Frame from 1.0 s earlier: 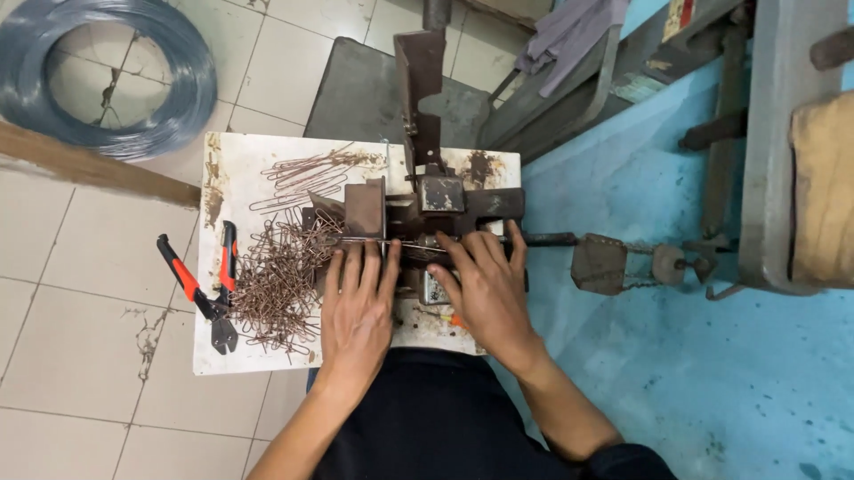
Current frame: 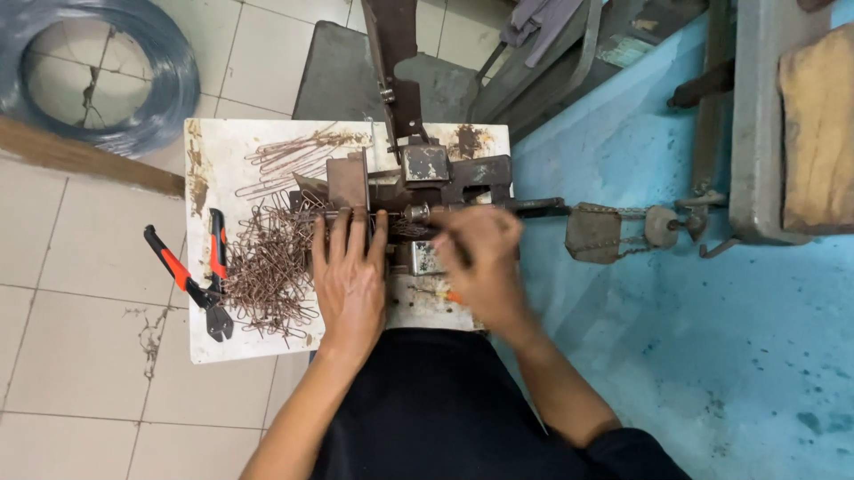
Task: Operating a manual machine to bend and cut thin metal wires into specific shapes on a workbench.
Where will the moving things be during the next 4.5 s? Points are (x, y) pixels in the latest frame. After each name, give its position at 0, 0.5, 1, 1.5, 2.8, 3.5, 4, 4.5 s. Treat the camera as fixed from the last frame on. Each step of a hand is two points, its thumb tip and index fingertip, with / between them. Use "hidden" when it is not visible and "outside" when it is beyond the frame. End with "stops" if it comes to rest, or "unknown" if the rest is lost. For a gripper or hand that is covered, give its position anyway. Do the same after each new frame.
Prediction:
hinged steel clamp lever with black handle: (396, 47) (396, 47) (396, 47) (396, 47) (396, 47) (414, 43) (438, 228) (435, 245)
thin bent wire piece: (367, 215) (363, 216) (348, 214) (340, 214) hidden hidden (353, 222) (353, 222)
left hand: (383, 252)/(382, 222) (358, 258)/(381, 223) (357, 256)/(375, 199) (369, 254)/(369, 202) (386, 200)/(357, 151) outside (514, 331)/(484, 334) (495, 348)/(468, 336)
right hand: (439, 240)/(436, 231) (556, 188)/(537, 193) (537, 185)/(545, 197) (537, 224)/(543, 224) (554, 248)/(535, 208) (560, 237)/(534, 200) (577, 222)/(559, 221) (586, 229)/(615, 177)

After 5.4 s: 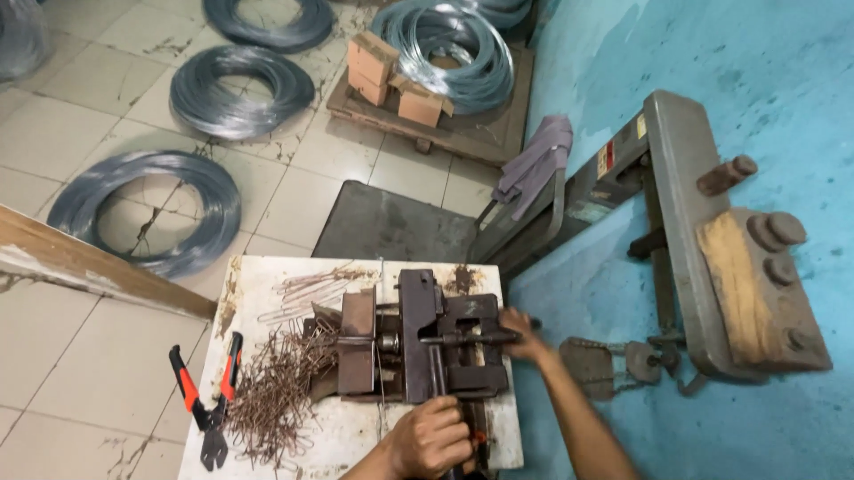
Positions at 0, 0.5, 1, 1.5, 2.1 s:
right hand: (517, 316)/(504, 313) (578, 447)/(574, 435) (525, 256)/(525, 240) (499, 409)/(509, 410) (591, 374)/(591, 357)

